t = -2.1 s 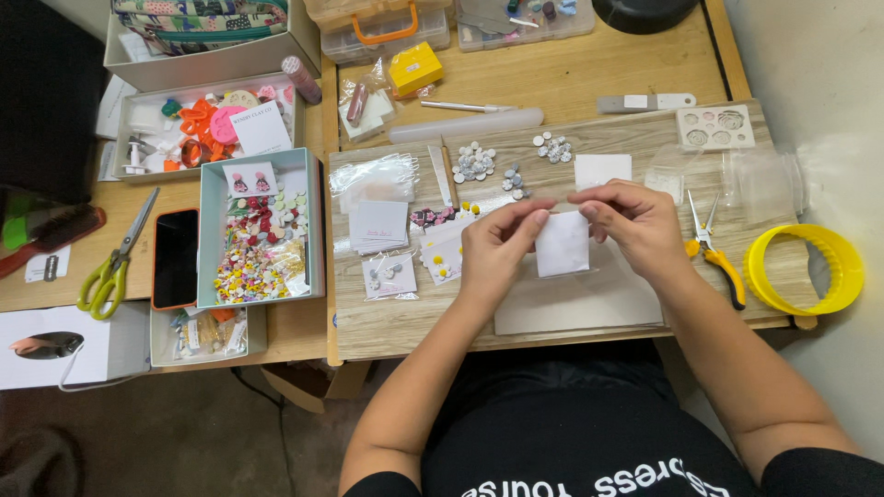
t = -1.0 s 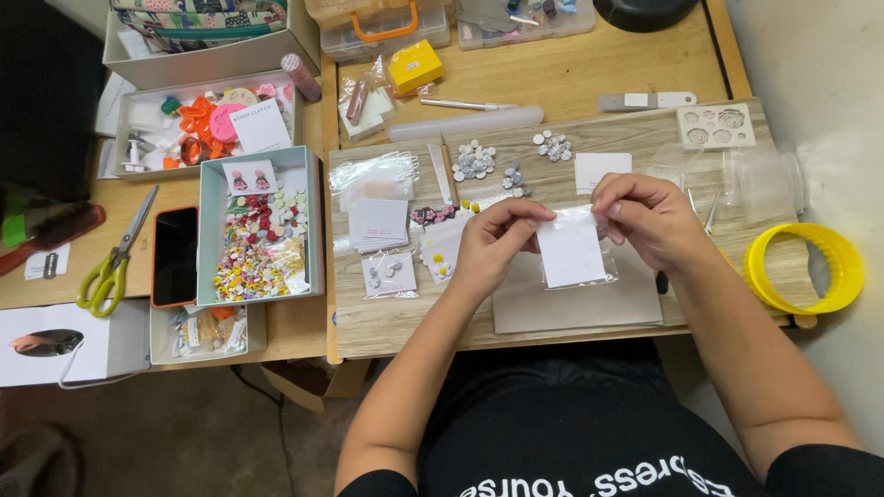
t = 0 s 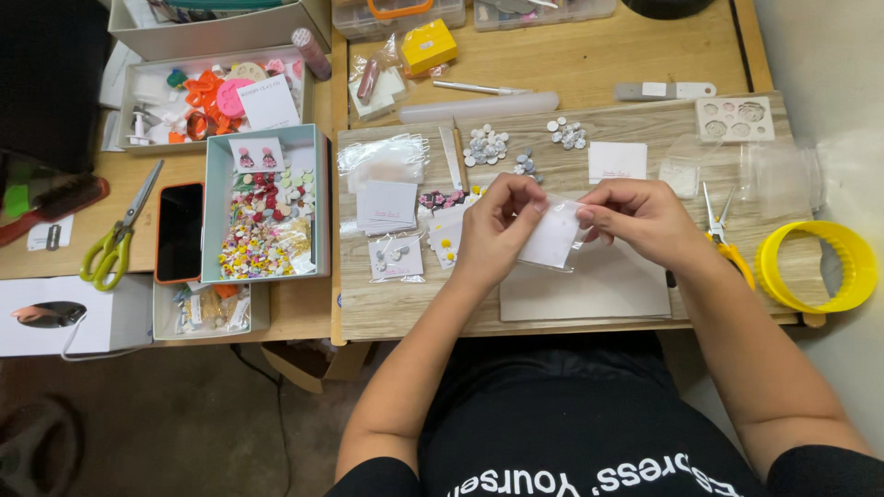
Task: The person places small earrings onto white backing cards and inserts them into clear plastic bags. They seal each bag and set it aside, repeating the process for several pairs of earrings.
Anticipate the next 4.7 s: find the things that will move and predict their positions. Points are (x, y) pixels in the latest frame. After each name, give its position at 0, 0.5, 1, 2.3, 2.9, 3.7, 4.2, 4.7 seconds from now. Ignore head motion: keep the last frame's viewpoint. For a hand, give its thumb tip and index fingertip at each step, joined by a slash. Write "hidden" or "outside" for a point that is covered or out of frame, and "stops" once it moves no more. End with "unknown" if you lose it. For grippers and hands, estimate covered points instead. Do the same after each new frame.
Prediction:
bagged card of gray earrings: (552, 235) (518, 243) (432, 247) (414, 274) stops
clear plastic bag: hidden hidden hidden hidden hidden (815, 140) (618, 176) (564, 219)
left hand: (541, 201)/(540, 196) (510, 206)/(519, 199) (408, 241)/(410, 230) (516, 215)/(514, 213) (699, 205)/(703, 192) (743, 203)/(744, 198) (605, 186)/(608, 204) (551, 213)/(552, 207)
right hand: (584, 215)/(577, 213) (541, 225)/(531, 213) (440, 245)/(447, 236) (557, 212)/(559, 197) (748, 187)/(773, 169) (823, 154)/(855, 110) (635, 177)/(638, 165) (578, 216)/(575, 204)

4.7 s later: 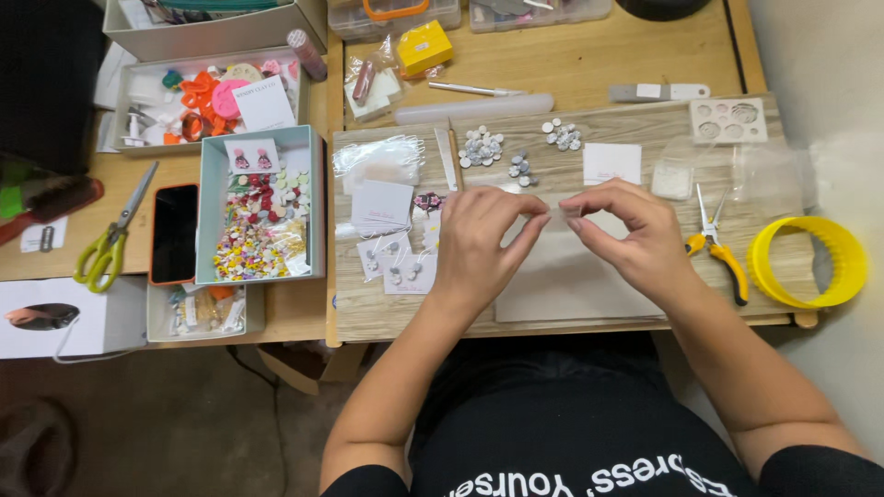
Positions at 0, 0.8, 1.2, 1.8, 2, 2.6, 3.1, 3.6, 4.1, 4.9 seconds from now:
clear plastic bag: (555, 221) (559, 227) (555, 230) (561, 229) (549, 234) (567, 253) (567, 236) (560, 242) (553, 246) (550, 233)
left hand: (542, 215)/(543, 209) (543, 218)/(545, 214) (547, 223)/(545, 218) (546, 215)/(550, 210) (525, 202)/(525, 198) (558, 250)/(557, 217) (548, 239)/(561, 219) (541, 236)/(556, 217) (540, 236)/(549, 226) (518, 218)/(520, 216)
right hand: (570, 218)/(566, 206) (570, 221)/(562, 212) (564, 226)/(563, 218) (573, 217)/(574, 220) (582, 222)/(583, 226) (575, 216)/(577, 217) (579, 216)/(569, 239) (573, 233)/(571, 241) (560, 247)/(561, 247) (575, 230)/(580, 225)

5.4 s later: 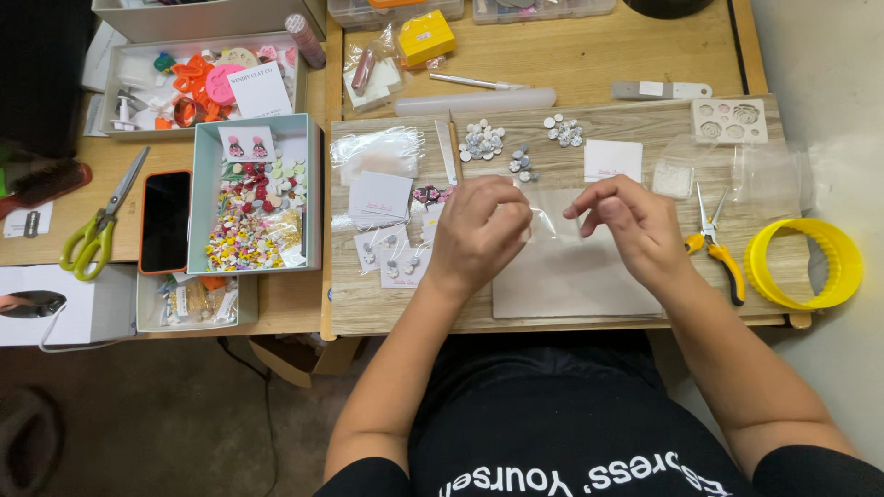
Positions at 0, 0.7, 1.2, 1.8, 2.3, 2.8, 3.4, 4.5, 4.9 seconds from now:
clear plastic bag: (551, 221) (561, 203) (557, 205) (549, 206) (561, 229) (562, 234) (559, 226) (567, 224) (570, 228)
left hand: (522, 208)/(522, 218) (572, 233)/(547, 219) (553, 219)/(536, 235) (547, 220)/(534, 236) (569, 250)/(565, 184) (568, 246)/(555, 195) (568, 250)/(552, 177) (568, 250)/(566, 177) (560, 237)/(562, 183)
right hand: (602, 196)/(579, 205) (570, 223)/(580, 168) (568, 213)/(578, 198) (580, 207)/(554, 199) (586, 222)/(561, 218) (583, 222)/(561, 220) (584, 227)/(550, 215) (590, 221)/(556, 218) (581, 217)/(558, 215)

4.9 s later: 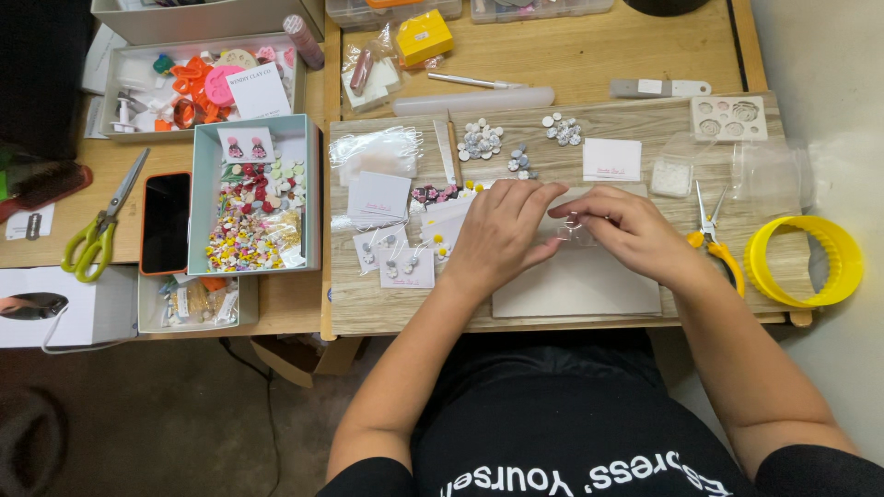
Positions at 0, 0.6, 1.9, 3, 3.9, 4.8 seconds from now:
clear plastic bag: (569, 228) (562, 223) (568, 212) (552, 223) (441, 226) (424, 224)
left hand: (559, 237)/(561, 183) (562, 240)/(556, 187) (564, 223)/(553, 181) (552, 230)/(547, 199) (444, 234)/(427, 197) (420, 230)/(403, 194)
right hand: (580, 217)/(557, 214) (576, 220)/(566, 211) (560, 213)/(566, 209) (559, 240)/(556, 237) (483, 241)/(477, 211) (521, 219)/(516, 212)

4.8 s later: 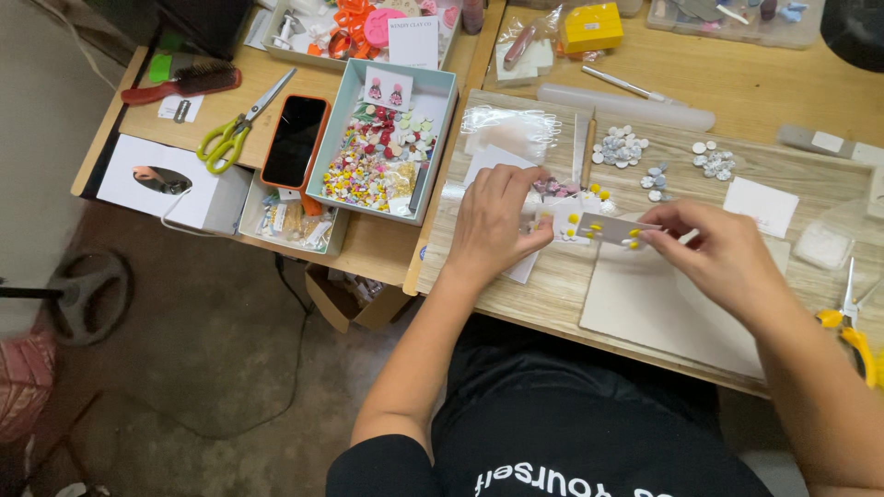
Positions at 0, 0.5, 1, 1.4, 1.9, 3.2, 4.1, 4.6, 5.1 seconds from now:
clear plastic bag: (550, 211) (639, 268) (655, 280) (660, 277) (661, 279) (665, 270) (696, 245) (706, 247) (706, 255)
white card with yellow earrings: (615, 231) (747, 233) (759, 264) (760, 267) (718, 276) (709, 271) (737, 248) (750, 248) (752, 257)
left hand: (542, 216)/(541, 175) (628, 284)/(654, 274) (645, 297)/(669, 299) (643, 295)/(673, 290) (652, 297)/(679, 300) (673, 252)/(726, 277) (663, 197)/(693, 196) (686, 220)/(696, 210) (682, 222)/(695, 210)
right hand: (647, 236)/(643, 227) (772, 223)/(764, 211) (756, 245)/(743, 243) (762, 259)/(744, 247) (734, 266)/(705, 254) (725, 235)/(699, 213) (733, 234)/(748, 230) (757, 231)/(752, 211) (752, 218)/(754, 215)

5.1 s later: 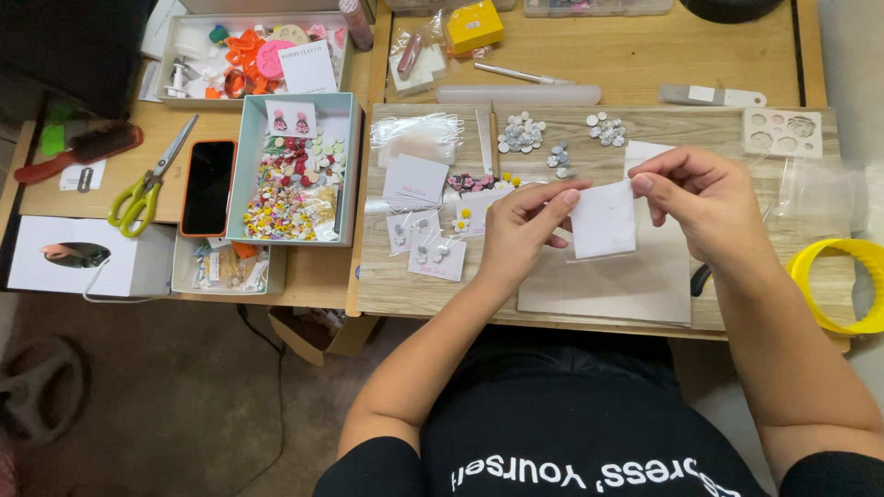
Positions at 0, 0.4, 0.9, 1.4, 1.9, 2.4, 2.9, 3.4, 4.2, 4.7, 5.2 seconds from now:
clear plastic bag: (604, 221) (607, 225) (607, 230) (609, 234) (612, 238) (602, 241) (601, 225) (589, 215) (526, 222) (445, 219) (416, 230)
white card with yellow earrings: (604, 221) (607, 226) (607, 231) (609, 236) (612, 240) (602, 241) (601, 225) (589, 215) (526, 222) (445, 219) (416, 230)
left hand: (572, 196)/(584, 182) (569, 199)/(578, 180) (568, 200)/(580, 181) (562, 204)/(573, 199) (565, 207)/(576, 208) (587, 219)/(571, 223) (571, 206)/(561, 185) (527, 210)/(534, 205) (535, 213)/(537, 176) (435, 208)/(419, 176) (413, 215)/(402, 200)
right hand: (636, 179)/(637, 176) (636, 182)/(637, 169) (640, 190)/(630, 160) (647, 190)/(640, 193) (651, 189)/(645, 200) (635, 207)/(635, 203) (626, 207)/(622, 202) (627, 197)/(607, 187) (563, 213)/(538, 199) (488, 241)/(465, 181) (466, 239)/(446, 208)

